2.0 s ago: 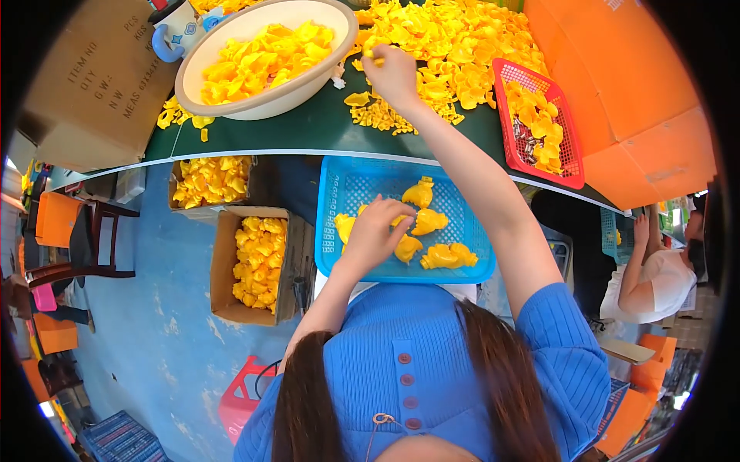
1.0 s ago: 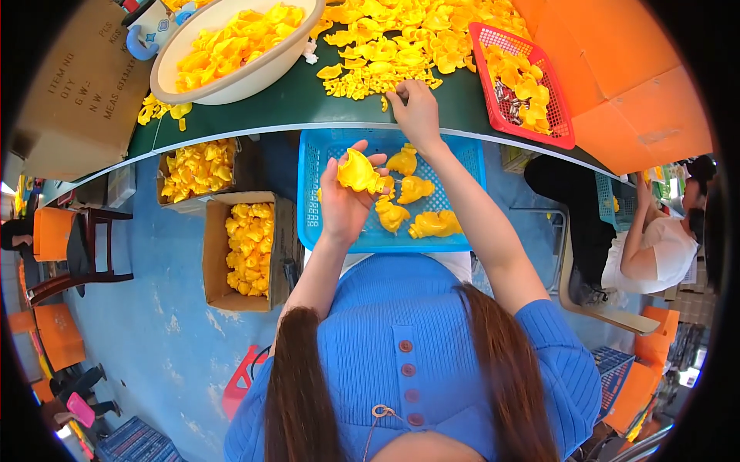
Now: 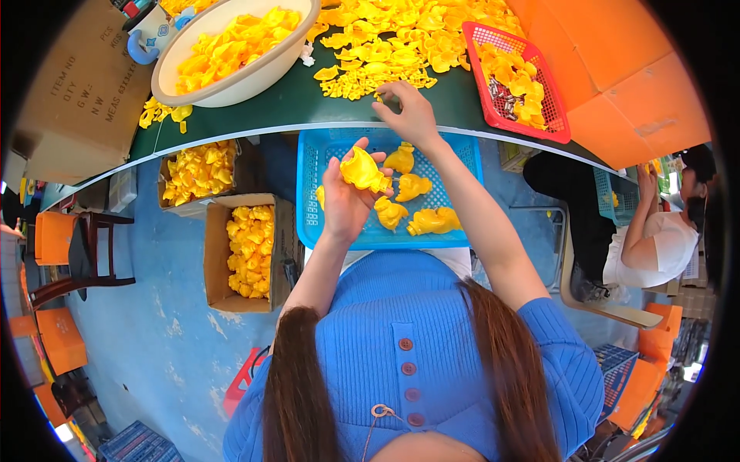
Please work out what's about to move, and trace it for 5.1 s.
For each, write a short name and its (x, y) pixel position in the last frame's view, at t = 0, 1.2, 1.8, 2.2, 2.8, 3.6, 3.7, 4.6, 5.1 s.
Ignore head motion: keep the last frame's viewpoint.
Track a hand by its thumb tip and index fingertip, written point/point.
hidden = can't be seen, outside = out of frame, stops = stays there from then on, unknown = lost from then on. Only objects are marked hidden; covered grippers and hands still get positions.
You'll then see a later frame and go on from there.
large yellow plastic toy shell: (363, 171) (360, 175) (364, 183) (364, 186) (362, 193) (370, 189) (361, 184) (388, 184) (402, 187)
small yellow plastic peg: (379, 98) (367, 126) (366, 163) (364, 166) hidden hidden hidden hidden hidden
small metal pin: hidden hidden hidden hidden hidden hidden hidden (497, 81) (409, 148)
left hand: (329, 157)/(366, 142) (330, 153)/(375, 147) (336, 156)/(382, 167) (339, 157)/(382, 171) (341, 155)/(386, 179) (351, 156)/(402, 171) (342, 153)/(393, 163) (379, 172)/(393, 163) (414, 207)/(393, 155)
right hand: (378, 105)/(387, 98) (379, 132)/(374, 126) (377, 165)/(372, 159) (379, 171)/(371, 165) (398, 193)/(375, 177) (468, 122)/(461, 107) (508, 89)/(508, 79) (503, 84)/(508, 86) (422, 151)/(420, 143)

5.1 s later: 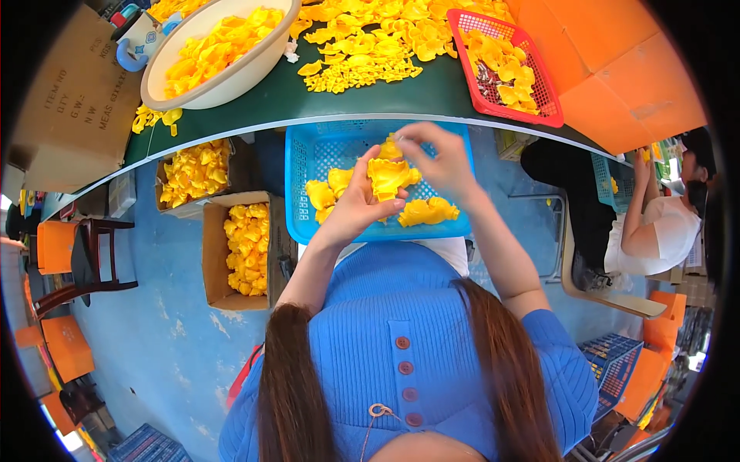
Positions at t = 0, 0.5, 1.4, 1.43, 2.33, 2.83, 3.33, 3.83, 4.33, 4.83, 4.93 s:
large yellow plastic toy shell: (387, 178) (379, 170) (377, 175) (377, 175) (377, 184) (375, 189) (380, 175) (364, 170) stops
small metal pin: (393, 137) (392, 160) (391, 165) (391, 165) (385, 163) (382, 169) (394, 163) stops
left hand: (400, 197)/(378, 146) (364, 161)/(375, 143) (348, 159)/(378, 152) (349, 160)/(377, 152) (347, 163)/(381, 159) (335, 160)/(371, 162) (345, 166)/(390, 158) (357, 162)/(377, 153) (354, 162)/(376, 152) (358, 167)/(378, 156) (359, 167)/(378, 156)
right hand: (406, 140)/(404, 133) (396, 167)/(391, 155) (400, 163)/(397, 158) (401, 162)/(397, 158) (390, 163)/(390, 161) (388, 170)/(389, 168) (399, 167)/(400, 167) (556, 199)/(419, 136) (616, 404)/(452, 412) (623, 441)/outside (615, 448)/outside

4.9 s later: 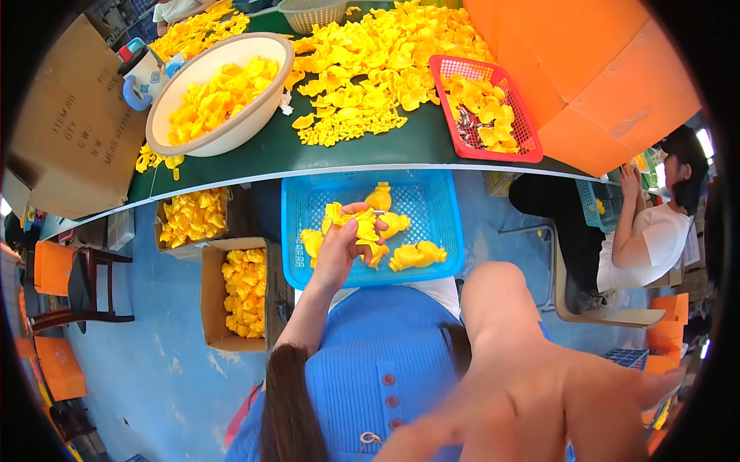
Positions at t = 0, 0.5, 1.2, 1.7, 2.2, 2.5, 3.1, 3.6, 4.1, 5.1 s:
large yellow plastic toy shell: (358, 223) (359, 222) (359, 224) (356, 215) (348, 211) (347, 212) (371, 223) stops
curved yellow plastic cover piece: hidden hidden hidden hidden (493, 93) (494, 89) (375, 196) (366, 215) (367, 218) (368, 209)
left hand: (349, 218)/(367, 206) (347, 216)/(368, 204) (355, 242)/(352, 195) (347, 221)/(358, 196) (333, 215)/(341, 193) (333, 213)/(341, 192) (359, 228)/(367, 200) (356, 222)/(366, 202) stops
right hand: (594, 450)/outside (516, 438)/(449, 432) (383, 212)/(377, 200) (382, 207)/(382, 204) (485, 110)/(488, 105) (487, 107)/(490, 102) (385, 190)/(377, 177) (376, 204)/(365, 198) (374, 206)/(365, 203) (380, 195)/(371, 192)

